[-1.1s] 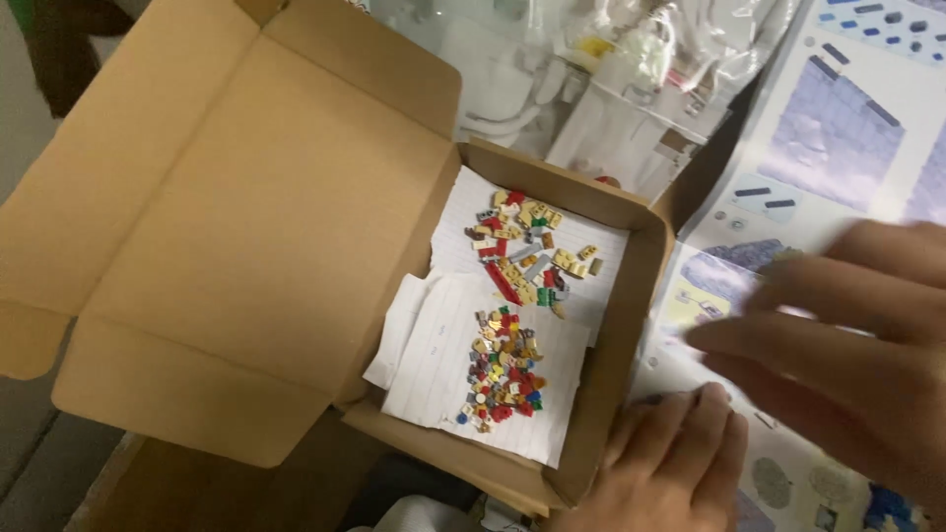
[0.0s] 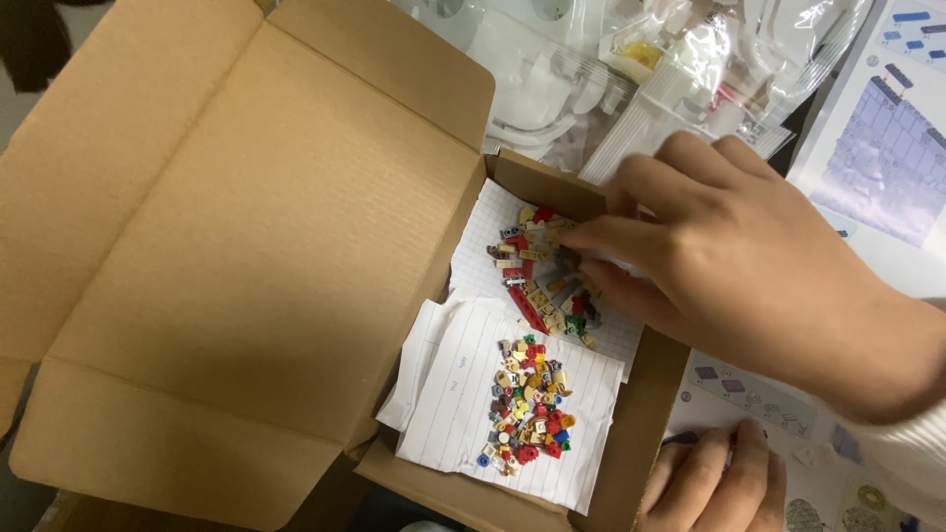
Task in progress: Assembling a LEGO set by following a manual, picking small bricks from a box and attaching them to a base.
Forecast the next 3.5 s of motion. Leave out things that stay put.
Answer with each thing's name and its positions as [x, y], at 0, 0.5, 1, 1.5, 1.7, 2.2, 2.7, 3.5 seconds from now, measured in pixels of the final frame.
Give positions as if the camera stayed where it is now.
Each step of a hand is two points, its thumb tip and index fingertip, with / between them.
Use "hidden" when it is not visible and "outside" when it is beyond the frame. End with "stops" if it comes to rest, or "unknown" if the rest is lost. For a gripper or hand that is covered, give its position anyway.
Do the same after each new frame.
small tan LEGO piece: hidden [534, 230] [539, 236] [908, 443] [906, 505] [838, 497] [846, 477] hidden
left hand: [764, 480]/[765, 450] [759, 476]/[757, 448] [774, 491]/[768, 461] outside/[791, 464] outside/[811, 474] outside/[824, 473] outside/[828, 470] outside/[784, 457]
right hand: [593, 262]/[564, 234] [553, 235]/[551, 220] [552, 238]/[549, 235] [941, 457]/[910, 456] [930, 517]/[908, 507] [856, 516]/[844, 493] [880, 501]/[880, 483] [673, 357]/[614, 325]

